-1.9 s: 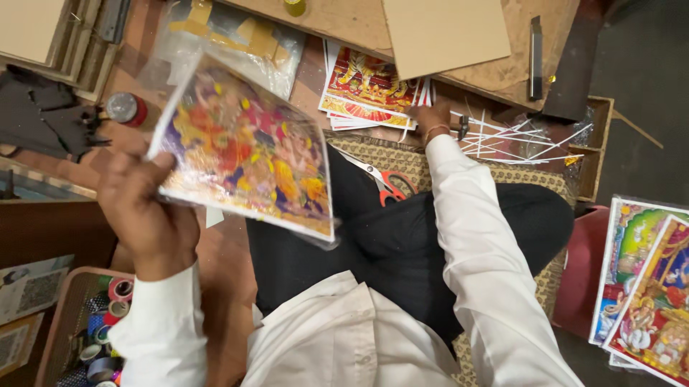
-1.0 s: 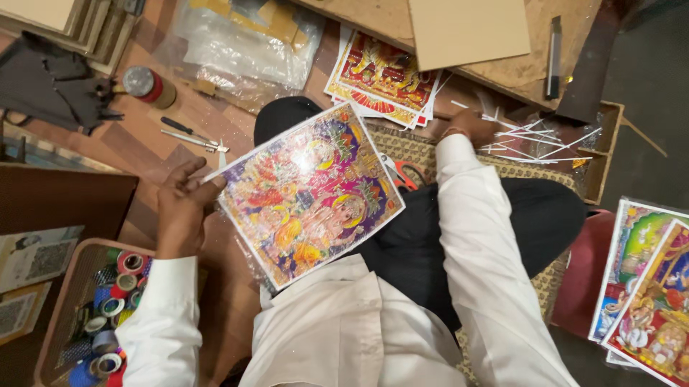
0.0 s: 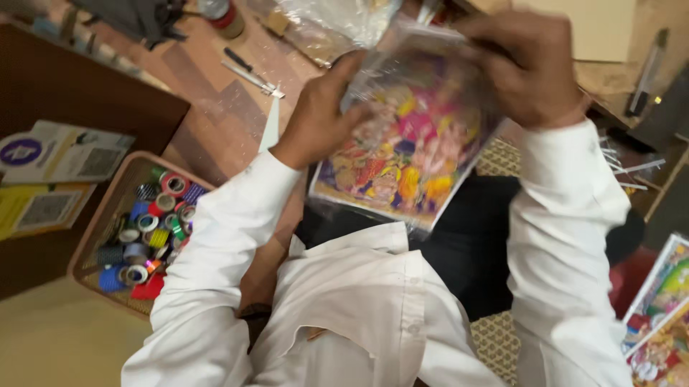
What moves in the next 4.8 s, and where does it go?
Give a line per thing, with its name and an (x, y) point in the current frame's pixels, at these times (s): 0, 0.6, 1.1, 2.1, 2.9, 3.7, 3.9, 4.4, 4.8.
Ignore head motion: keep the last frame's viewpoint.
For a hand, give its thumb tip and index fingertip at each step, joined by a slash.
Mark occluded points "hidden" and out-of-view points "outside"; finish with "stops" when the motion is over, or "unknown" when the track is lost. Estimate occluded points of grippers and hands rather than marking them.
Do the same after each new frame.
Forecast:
clear plastic packet of deity posters: (404, 134) (373, 117) (396, 114) (389, 126) (378, 125) (378, 129) (380, 131) (429, 103) (448, 103)
left hand: (365, 101)/(355, 61) (350, 173)/(345, 179) (469, 169)/(459, 147) (428, 154)/(432, 146) (447, 164)/(432, 161) (434, 172)/(444, 161) (438, 178)/(448, 149) (449, 185)/(459, 168) (438, 163)/(443, 145)
right hand: (478, 51)/(478, 36) (431, 178)/(444, 157) (446, 185)/(451, 174) (457, 179)/(454, 169) (435, 181)/(442, 168) (434, 179)/(445, 155) (435, 180)/(447, 158) (467, 170)/(474, 152) (474, 162)/(487, 145)

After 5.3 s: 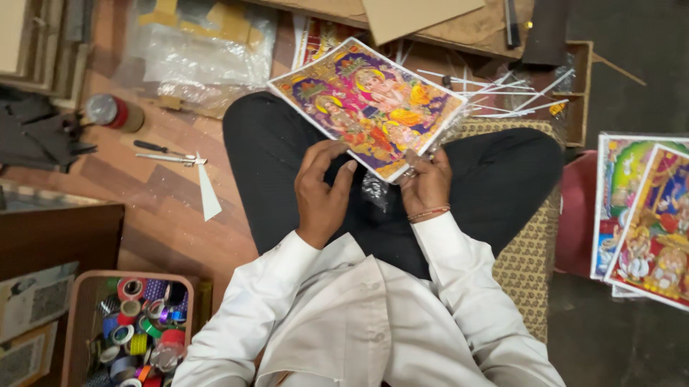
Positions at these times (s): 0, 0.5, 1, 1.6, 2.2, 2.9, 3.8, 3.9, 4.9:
clear plastic packet of deity posters: (368, 105) (389, 108) (406, 127) (382, 134) (379, 133) (380, 132) (384, 94) (389, 101) (334, 52)
purple Lakshmi-Ganesha poster: hidden hidden hidden hidden hidden hidden (438, 168) (457, 187) hidden
left hand: (349, 163)/(345, 147) (404, 195)/(409, 171) (387, 164)/(391, 162) (422, 167)/(412, 153) (415, 168)/(408, 162) (412, 166)/(406, 163) (475, 239)/(470, 231) (487, 264)/(483, 255) (82, 188)/(62, 171)
right hand: (410, 153)/(419, 131) (412, 166)/(428, 145) (430, 177)/(448, 152) (410, 185)/(428, 152) (405, 184)/(423, 156) (404, 182)/(420, 156) (413, 175)/(420, 150) (410, 173)/(417, 148) (363, 92)/(360, 85)

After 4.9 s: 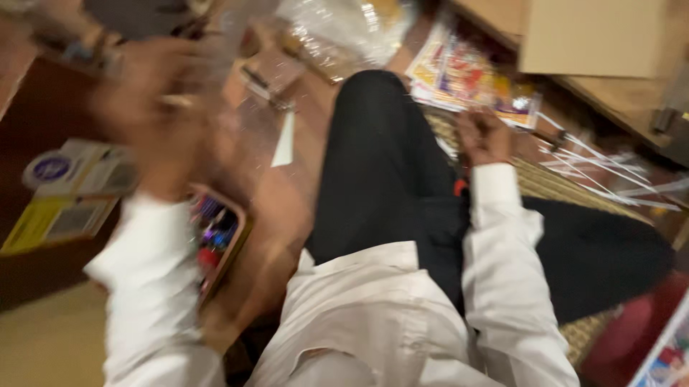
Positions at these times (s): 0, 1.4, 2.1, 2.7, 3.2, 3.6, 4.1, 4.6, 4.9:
purple Lakshmi-Ganesha poster: hidden (558, 44) (568, 29) (551, 24) (548, 4) stops
left hand: (212, 95)/(206, 74) (495, 91)/(485, 72) (521, 82)/(508, 72) (476, 41)/(474, 26) (457, 72)/(477, 35) (458, 59)/(476, 31) (463, 58)/(476, 28) (462, 60)/(468, 36) (461, 59)/(468, 40)
right hand: (471, 110)/(470, 102) (542, 106)/(542, 98) (590, 92)/(601, 86) (554, 102)/(586, 85) (540, 107)/(564, 81) (534, 105)/(563, 82) (536, 103)/(565, 84) (536, 105)/(564, 90) (536, 104)/(562, 89)

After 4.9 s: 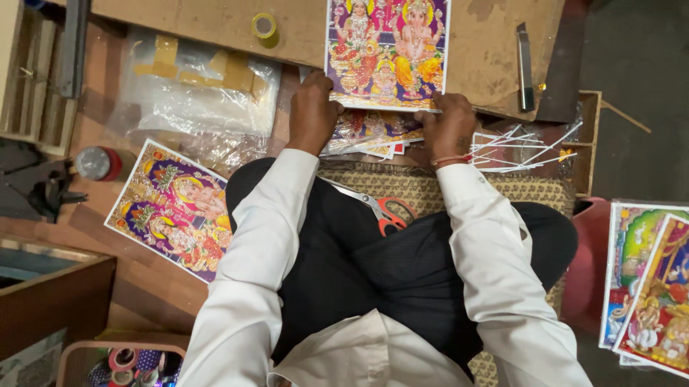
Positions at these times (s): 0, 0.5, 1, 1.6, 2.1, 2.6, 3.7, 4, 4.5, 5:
purple Lakshmi-Ganesha poster: (388, 38) (390, 53) (391, 42) (394, 31) (390, 39) (393, 49) (393, 36) stops
orange-handled scissors: (380, 209) (380, 209) (380, 209) (380, 209) (380, 209) (380, 209) (377, 207) (367, 193) (371, 197) (371, 198)
yellow tape roll: (265, 29) (265, 29) (265, 29) (265, 29) (265, 29) (265, 29) (257, 18) (255, 14) (248, 16) (248, 16)
left hand: (336, 105)/(333, 89) (340, 109)/(339, 90) (335, 106)/(338, 93) (388, 7)/outside outside (376, 17)/(365, 6) (284, 40)/(272, 25) (249, 11)/(251, 3) (349, 83)/(317, 51) (355, 105)/(330, 53)
right hand: (422, 115)/(436, 96) (426, 113)/(441, 93) (397, 107)/(399, 98) (397, 110)/(398, 103) (395, 113)/(396, 102) (410, 105)/(414, 92) (388, 216)/(392, 193) (379, 215)/(377, 181) stops

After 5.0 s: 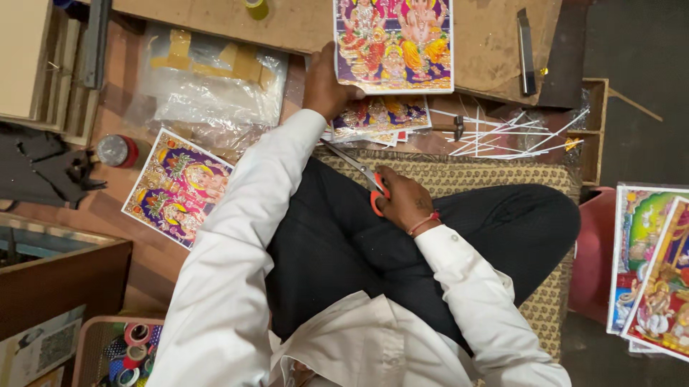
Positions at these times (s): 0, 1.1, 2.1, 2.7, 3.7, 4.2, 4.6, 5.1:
purple Lakshmi-Ganesha poster: (394, 30) (382, 61) (371, 83) (370, 81) (385, 84) (385, 84) (388, 83) (391, 85)
orange-handled scissors: (375, 183) (426, 189) (421, 174) (422, 176) (431, 169) (432, 168) (437, 157) (439, 154)
left hand: (359, 94)/(335, 44) (403, 113)/(405, 114) (414, 119)/(418, 114) (414, 121)/(419, 117) (419, 132)/(423, 130) (421, 133)/(425, 130) (424, 139)/(426, 140) (425, 139)/(427, 143)
right hand: (378, 200)/(379, 168) (432, 193)/(406, 191) (419, 177)/(411, 174) (411, 182)/(410, 175) (428, 165)/(418, 170) (424, 167)/(419, 174) (439, 150)/(423, 158) (439, 147)/(424, 155)

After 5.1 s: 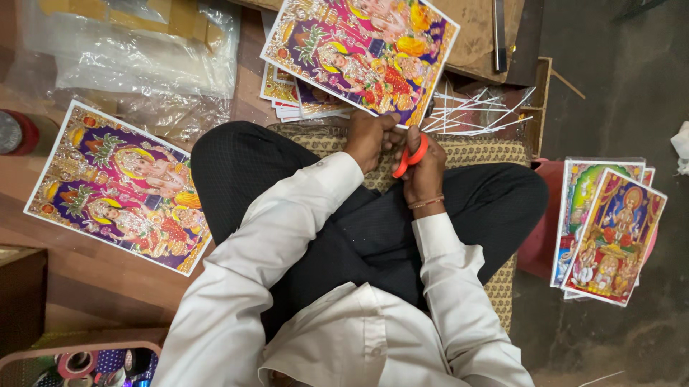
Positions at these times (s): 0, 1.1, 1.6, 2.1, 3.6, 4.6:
purple Lakshmi-Ganesha poster: (361, 54) (360, 63) (347, 35) hidden (367, 20) (364, 3)
orange-handled scissors: (417, 133) (427, 114) (416, 156) (353, 183) stops
left hand: (397, 116)/(399, 119) (390, 131)/(391, 134) (372, 79)/(380, 66) unknown
right hand: (417, 126)/(399, 133) (431, 104)/(415, 117) (399, 155)/(403, 153) (349, 199)/(346, 171) (414, 70)/(421, 60) (406, 74)/(416, 59)

